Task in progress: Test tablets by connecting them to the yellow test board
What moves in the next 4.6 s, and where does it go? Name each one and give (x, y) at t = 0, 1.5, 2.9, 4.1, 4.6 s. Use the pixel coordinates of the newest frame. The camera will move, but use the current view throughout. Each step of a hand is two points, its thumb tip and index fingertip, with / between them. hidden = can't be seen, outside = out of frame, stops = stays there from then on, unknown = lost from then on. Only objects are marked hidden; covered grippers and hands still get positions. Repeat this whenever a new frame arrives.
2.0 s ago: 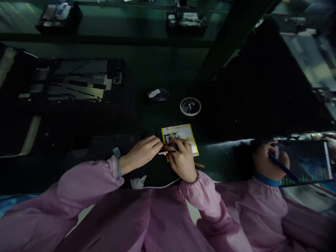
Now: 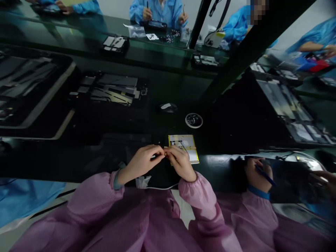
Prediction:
orange flex ribbon cable: (166, 151) (167, 150) (168, 150) (176, 161) (178, 157)
left hand: (163, 154)/(163, 158) (166, 153)/(167, 156) (165, 152)/(167, 153) (167, 161)/(169, 162) (169, 163)/(171, 157)
right hand: (168, 152)/(161, 153) (173, 153)/(168, 151) (171, 153)/(169, 152) (183, 145)/(182, 140) (196, 160)/(195, 149)

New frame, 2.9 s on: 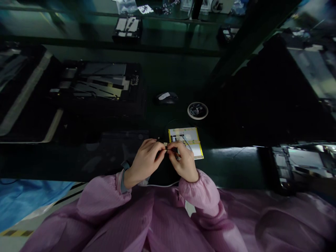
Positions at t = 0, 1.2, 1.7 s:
orange flex ribbon cable: (167, 147) (174, 161) (174, 158)
left hand: (164, 150)/(165, 151) (166, 160)/(168, 161) (167, 163)/(169, 156)
right hand: (170, 151)/(167, 150) (185, 140)/(183, 134) (198, 161)/(197, 148)

